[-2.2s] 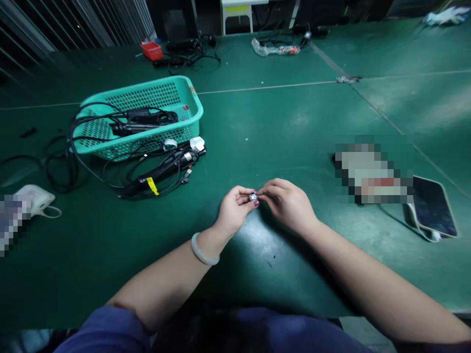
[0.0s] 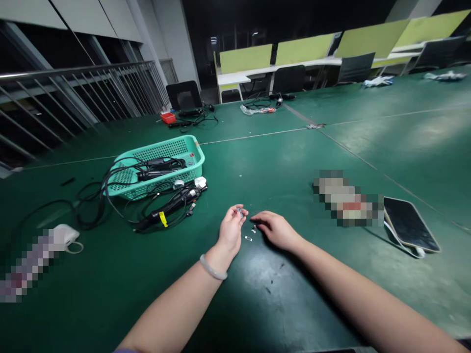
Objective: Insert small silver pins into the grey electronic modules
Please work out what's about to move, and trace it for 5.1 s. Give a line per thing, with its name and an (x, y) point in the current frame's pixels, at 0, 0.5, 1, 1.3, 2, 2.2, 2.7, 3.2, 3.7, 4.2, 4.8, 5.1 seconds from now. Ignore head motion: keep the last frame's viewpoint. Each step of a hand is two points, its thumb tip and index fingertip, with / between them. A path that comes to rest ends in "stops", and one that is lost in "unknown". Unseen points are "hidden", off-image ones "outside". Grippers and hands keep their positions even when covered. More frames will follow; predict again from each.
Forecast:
small grey electronic module: (240, 212) (246, 217) (251, 218) (251, 217) (251, 219) (245, 215) (244, 215) (245, 215) stops
left hand: (242, 210)/(243, 207) (246, 215)/(245, 210) (253, 218)/(252, 211) (255, 220)/(254, 211) (259, 224)/(255, 214) (250, 218)/(247, 210) (243, 214)/(244, 207) (245, 215)/(243, 210) (249, 218)/(246, 209) (255, 221)/(248, 214) (250, 218)/(245, 212) (251, 218)/(246, 213)
right hand: (260, 225)/(249, 220) (259, 222)/(252, 222) (258, 216)/(259, 207) (257, 216)/(260, 207) (255, 218)/(258, 208) (256, 221)/(258, 217) (256, 228)/(255, 230) (260, 225)/(257, 229) (258, 225)/(255, 229) (255, 222)/(255, 221) (258, 224)/(255, 222) (258, 225)/(256, 228)

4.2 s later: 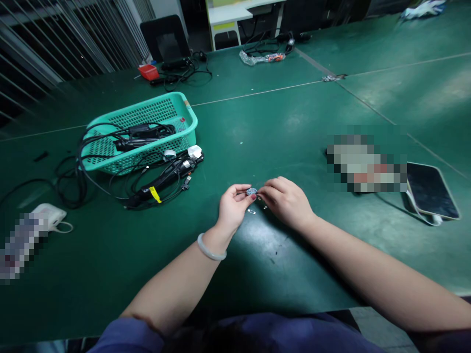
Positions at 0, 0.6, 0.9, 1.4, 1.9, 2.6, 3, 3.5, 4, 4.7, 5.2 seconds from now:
small grey electronic module: (251, 192) (248, 190) (249, 189) (249, 190) (249, 189) (257, 195) (259, 198) (251, 191) (242, 188) stops
left hand: (257, 195)/(250, 187) (252, 191)/(246, 185) (253, 192)/(247, 185) (253, 191)/(247, 184) (253, 190)/(247, 184) (264, 199)/(257, 189) (263, 197)/(263, 192) (255, 190)/(252, 185) (244, 187)/(241, 183) stops
right hand: (258, 195)/(257, 194) (260, 197)/(257, 195) (260, 198)/(258, 201) (259, 199)/(257, 196) (260, 192)/(260, 198) (266, 187)/(265, 193) (264, 194)/(264, 200) (268, 186)/(263, 190) (250, 211)/(251, 214) (252, 211)/(253, 211) (254, 207)/(255, 209)

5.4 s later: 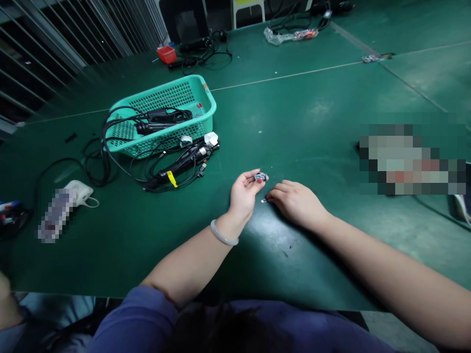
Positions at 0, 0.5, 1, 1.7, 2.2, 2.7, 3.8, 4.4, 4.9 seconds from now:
small grey electronic module: (261, 176) (264, 178) (264, 179) (272, 187) (269, 182) (266, 180) (269, 181) (270, 182) (275, 185)
small silver pin: (263, 200) (281, 186) hidden hidden hidden hidden hidden hidden hidden
small silver pin: (282, 199) (282, 199) (278, 195) (279, 193) (279, 191) (279, 191) (279, 191) (279, 191) (284, 182)
left hand: (265, 179)/(259, 172) (269, 182)/(262, 173) (269, 182)/(263, 174) (282, 192)/(271, 182) (274, 185)/(266, 177) (271, 183)/(263, 176) (275, 185)/(266, 178) (274, 187)/(267, 178) (277, 191)/(271, 181)
right hand: (268, 199)/(269, 201) (287, 183)/(287, 185) (282, 196)/(282, 201) (278, 184)/(276, 188) (283, 188)/(279, 188) (270, 195)/(270, 197) (284, 181)/(281, 180) (284, 187)/(286, 189) (288, 179)/(287, 182)

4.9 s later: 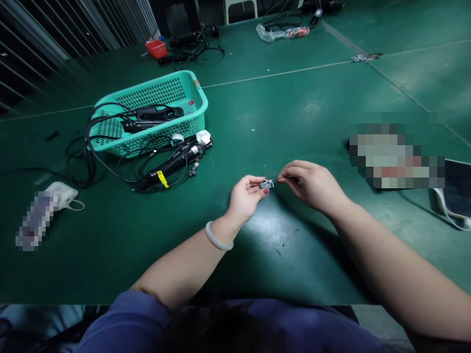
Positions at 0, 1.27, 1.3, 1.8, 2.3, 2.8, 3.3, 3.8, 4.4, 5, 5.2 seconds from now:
small grey electronic module: (267, 184) (231, 183) (225, 186) (203, 201) (216, 190) (249, 174) (253, 182) (258, 181) (261, 182) stops
left hand: (270, 190)/(264, 180) (228, 184)/(227, 177) (224, 186)/(223, 179) (206, 202)/(209, 197) (216, 190)/(222, 185) (248, 171)/(255, 165) (252, 180)/(256, 173) (260, 183)/(261, 173) (268, 189)/(265, 175) stops
right hand: (281, 178)/(279, 180) (278, 177)/(275, 182) (278, 177)/(275, 182) (280, 177)/(275, 177) (279, 178)/(273, 175) (274, 190)/(267, 187) (276, 190)/(272, 190) (272, 184)/(267, 186) stops

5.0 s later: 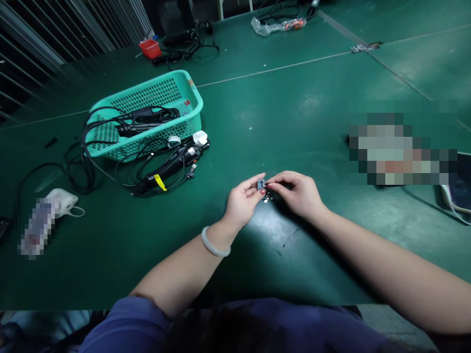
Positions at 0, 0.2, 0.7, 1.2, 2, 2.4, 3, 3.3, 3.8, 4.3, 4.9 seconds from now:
small grey electronic module: (261, 184) (262, 183) (263, 187) (253, 178) (252, 180) (256, 181) (262, 188) (260, 186) (255, 181) (262, 190) (252, 181)
left hand: (268, 190)/(265, 174) (267, 190)/(265, 174) (268, 192)/(267, 180) (258, 183)/(255, 173) (255, 180)/(252, 174) (260, 184)/(255, 173) (272, 195)/(262, 185) (266, 190)/(258, 181) (260, 186)/(254, 177) (269, 189)/(267, 184) (250, 181)/(250, 177)
right hand: (268, 184)/(266, 185) (267, 183)/(265, 185) (266, 185)/(267, 188) (271, 190)/(269, 187) (268, 196)/(264, 199) (266, 201)/(265, 201) (268, 188)/(264, 190) (272, 183)/(266, 185) (264, 195)/(265, 198) (271, 187)/(268, 193) (265, 199)/(262, 196)

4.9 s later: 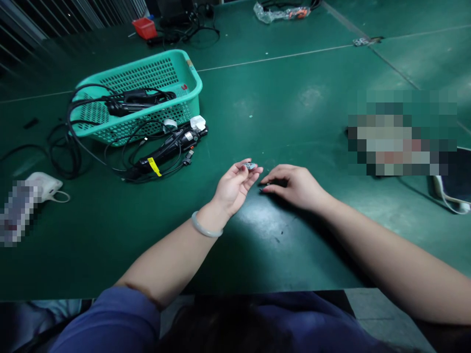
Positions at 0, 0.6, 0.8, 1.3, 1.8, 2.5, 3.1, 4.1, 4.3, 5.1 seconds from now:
small grey electronic module: (251, 167) (257, 169) (258, 170) (259, 171) (260, 170) (257, 168) (257, 169) (260, 172) (261, 174) (255, 168)
left hand: (250, 167)/(249, 163) (262, 173)/(251, 167) (266, 174)/(253, 169) (268, 175)/(255, 169) (267, 176)/(257, 168) (262, 170)/(252, 166) (261, 170)/(253, 166) (265, 176)/(256, 169) (268, 179)/(258, 170) (260, 170)/(253, 165)
right hand: (263, 186)/(261, 183) (277, 165)/(270, 163) (273, 169)/(265, 170) (269, 170)/(263, 173) (268, 172)/(265, 173) (270, 173)/(265, 176) (271, 178)/(267, 177) (285, 165)/(279, 171) (279, 167)/(271, 173) (276, 163)/(271, 166)

